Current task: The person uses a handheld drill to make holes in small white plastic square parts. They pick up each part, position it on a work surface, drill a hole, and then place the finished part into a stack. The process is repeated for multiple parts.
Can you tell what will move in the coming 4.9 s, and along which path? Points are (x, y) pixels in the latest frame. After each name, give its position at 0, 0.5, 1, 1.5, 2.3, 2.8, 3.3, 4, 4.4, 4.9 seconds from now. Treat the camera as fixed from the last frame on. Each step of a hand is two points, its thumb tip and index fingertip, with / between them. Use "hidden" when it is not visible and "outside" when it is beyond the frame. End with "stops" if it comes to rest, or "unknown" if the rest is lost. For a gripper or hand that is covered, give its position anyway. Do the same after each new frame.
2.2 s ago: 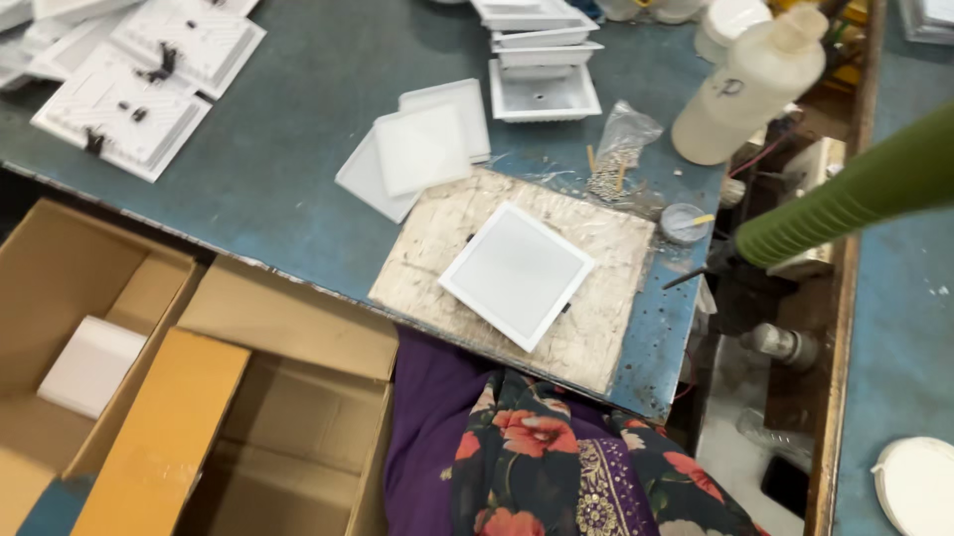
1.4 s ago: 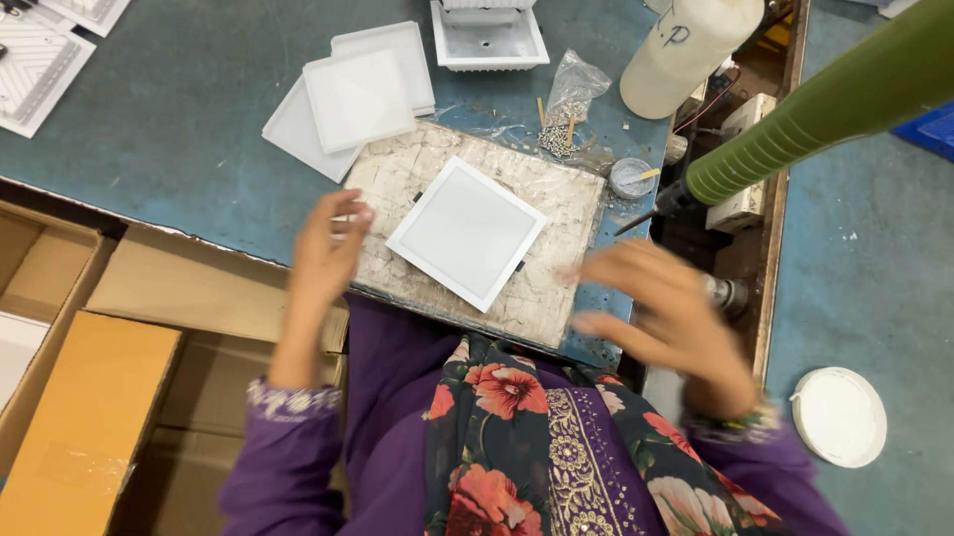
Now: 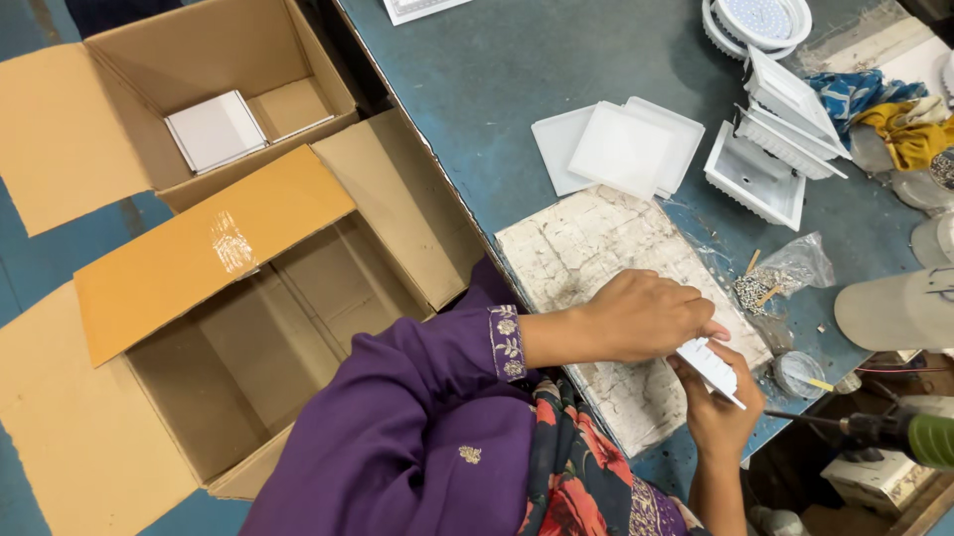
white square light housing: (704, 365) (715, 373) (720, 368) (738, 368) (728, 365) (728, 365) (736, 362) (733, 359) (729, 360) (743, 373)
green hanging electric drill: (924, 438) (924, 438) (924, 438) outside outside outside outside outside outside outside
left hand: (715, 338)/(694, 322) (730, 339)/(713, 325) (736, 350)/(701, 336) (748, 352)/(709, 337) (751, 346)/(706, 329) (753, 347)/(708, 331) (752, 341)/(710, 329) (753, 338)/(708, 327) (752, 339)/(708, 327) (729, 374)/(732, 341)
right hand: (681, 361)/(700, 344) (691, 366)/(716, 348) outside outside outside outside outside outside outside outside

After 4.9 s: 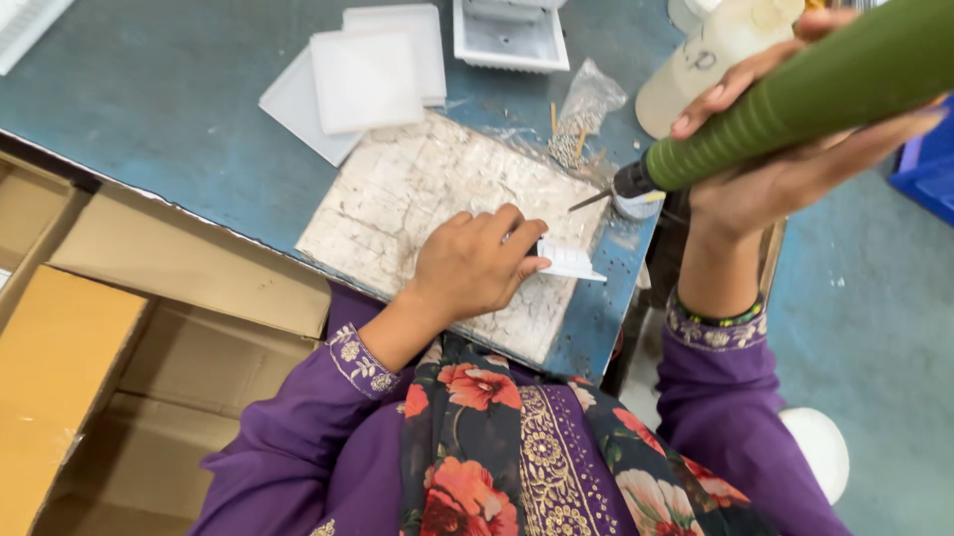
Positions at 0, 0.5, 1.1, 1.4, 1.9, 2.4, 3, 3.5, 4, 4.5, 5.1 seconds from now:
white square light housing: (549, 261) (548, 261) (552, 257) (543, 265) (440, 200) (523, 230) (506, 237) stops
green hanging electric drill: (797, 101) (814, 149) (844, 199) (844, 199) (844, 199) (844, 199) (844, 199) (844, 199) (765, 147) (642, 153) (546, 163)
left hand: (547, 262)/(539, 228) (544, 267)/(538, 236) (547, 276)/(542, 235) (536, 287)/(533, 245) (342, 214)/(372, 192) (508, 258)/(499, 211) (507, 213)/(484, 216) (513, 192)/(486, 203) stops
right hand: (900, 157)/(796, 42) (614, 192)/(600, 205) (552, 175)/(545, 185) (560, 161)/(555, 153) (481, 230)/(484, 205) (526, 251)/(530, 211) (507, 258)/(515, 220) (803, 251)/(870, 220) (839, 90)/(812, 82) (655, 107)/(656, 108) (545, 104)/(578, 108)

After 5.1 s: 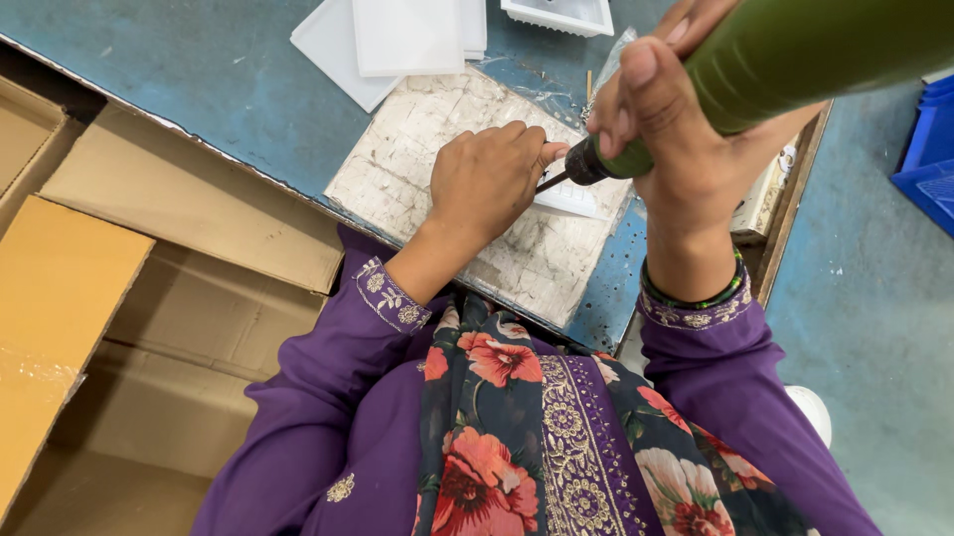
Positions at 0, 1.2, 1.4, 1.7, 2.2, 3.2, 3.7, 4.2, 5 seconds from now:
white square light housing: (549, 198) (551, 203) (552, 201) (553, 200) (552, 199) (549, 218) (540, 156) (534, 154) (544, 183)
green hanging electric drill: (745, 82) (865, 58) (843, 119) (872, 156) outside stops
left hand: (562, 147)/(529, 158) (567, 160)/(531, 166) (567, 161)/(535, 163) (565, 160)/(535, 163) (563, 158)/(532, 164) (554, 189)/(523, 191) (538, 128)/(524, 130) (527, 118)/(512, 119) (558, 143)/(527, 155)
right hand: (647, 46)/(678, 55) (722, 93)/(723, 75) (651, 150)/(657, 147) (644, 161)/(634, 195) (675, 171)/(632, 202) (573, 140)/(564, 141) (606, 177)/(618, 158) (547, 202)/(592, 154) (574, 178)/(575, 166)

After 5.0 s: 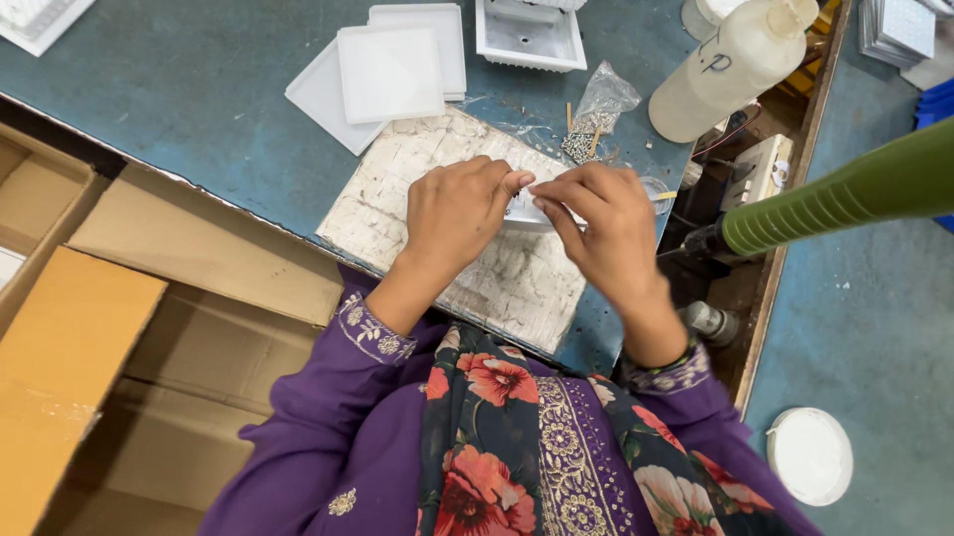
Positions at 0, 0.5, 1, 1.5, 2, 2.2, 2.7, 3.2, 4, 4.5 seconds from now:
white square light housing: (519, 211) (516, 223) (532, 222) (505, 152) (488, 155) (398, 113) (293, 45) outside stops
translucent square diffuser plate: hidden hidden hidden hidden (472, 233) (458, 245) (465, 242) (461, 239) (410, 58) (405, 64)
left hand: (530, 174)/(505, 187) (523, 174)/(510, 187) (539, 193)/(514, 198) (494, 141)/(477, 141) (468, 138)/(467, 137) (314, 98)/(326, 88) (238, 83)/(265, 76) outside (295, 121)/(285, 114) (311, 94)/(286, 84)
right hand: (549, 205)/(548, 194) (526, 217)/(503, 213) (579, 175)/(581, 165) (586, 181)/(605, 148) (554, 223)/(557, 205) (479, 300)/(478, 273) (478, 297)/(475, 287) (478, 293)/(476, 284) (430, 120)/(429, 116) (428, 132)/(425, 103)

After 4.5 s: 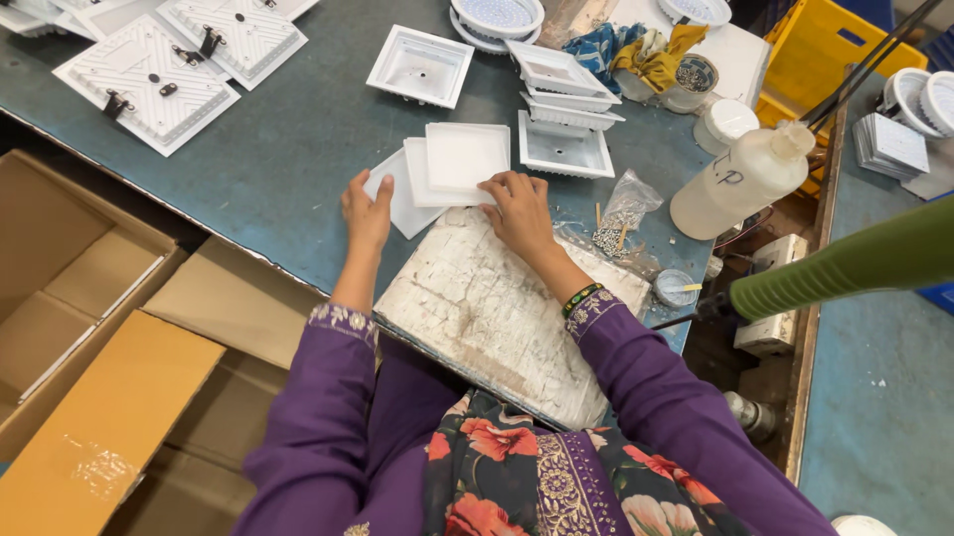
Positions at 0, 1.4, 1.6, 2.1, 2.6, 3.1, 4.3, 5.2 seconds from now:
green hanging electric drill: (850, 272) (850, 272) (850, 272) (850, 272) (850, 272) (850, 272) (850, 272) (791, 229)
white square light panel with black clips: (148, 83) (148, 83) (148, 83) (159, 82) (357, 165) (512, 279) (578, 292) (561, 285)
left hand: (387, 178)/(366, 170) (349, 113)/(319, 104) (203, 91)/(132, 99) (165, 99)/(121, 105) (339, 196)/(301, 166) (503, 336)/(526, 312) (571, 298)/(571, 271) (576, 248)/(554, 261)
right hand: (483, 208)/(482, 186) (418, 309)/(420, 260) (417, 307)/(418, 259) (414, 302)/(416, 257) (452, 263)/(461, 227) (603, 281)/(597, 266) (574, 307)/(580, 281) (825, 187)/(811, 180)

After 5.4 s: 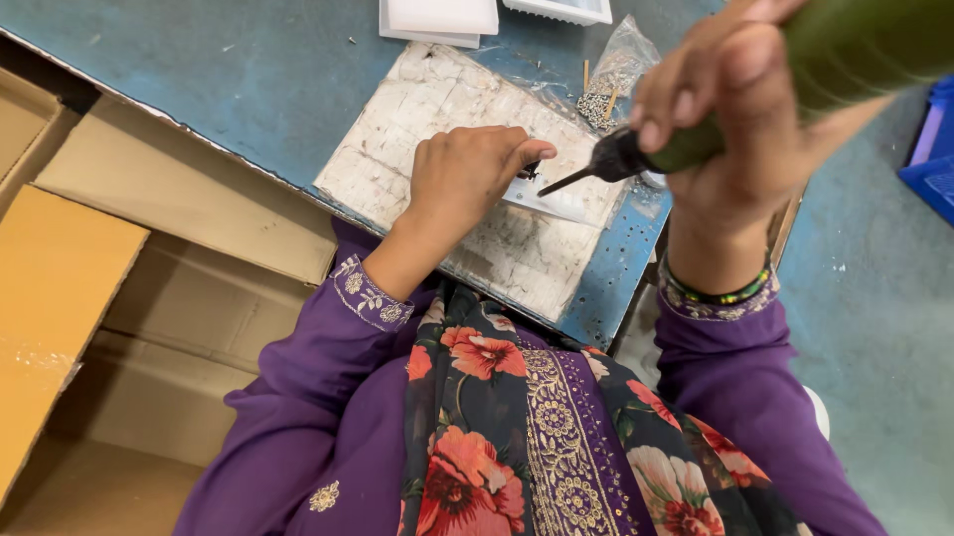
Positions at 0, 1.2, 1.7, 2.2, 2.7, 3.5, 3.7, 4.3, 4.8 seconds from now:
green hanging electric drill: (775, 82) (710, 51) (726, 53) (790, 48) (818, 95) (861, 123) (849, 119) (875, 84) (875, 84)
white square light panel with black clips: (525, 197) (526, 188) (529, 189) (526, 186) (550, 166) (542, 175) (533, 193) (433, 153) (429, 142)
left hand: (552, 150)/(512, 162) (546, 143)/(514, 151) (548, 143)/(513, 152) (546, 141)/(511, 156) (540, 178)/(532, 143) (548, 199)/(537, 147) (542, 221)/(535, 155) (389, 166)/(371, 139) (360, 161)/(365, 135)
right hand: (778, 49)/(762, 35) (607, 17)/(660, 16) (623, 20)/(669, 27) outside (714, 101)/(735, 81) (613, 157)/(608, 179) (601, 151)/(589, 171) (661, 51)/(621, 68) (579, 98)/(544, 89)

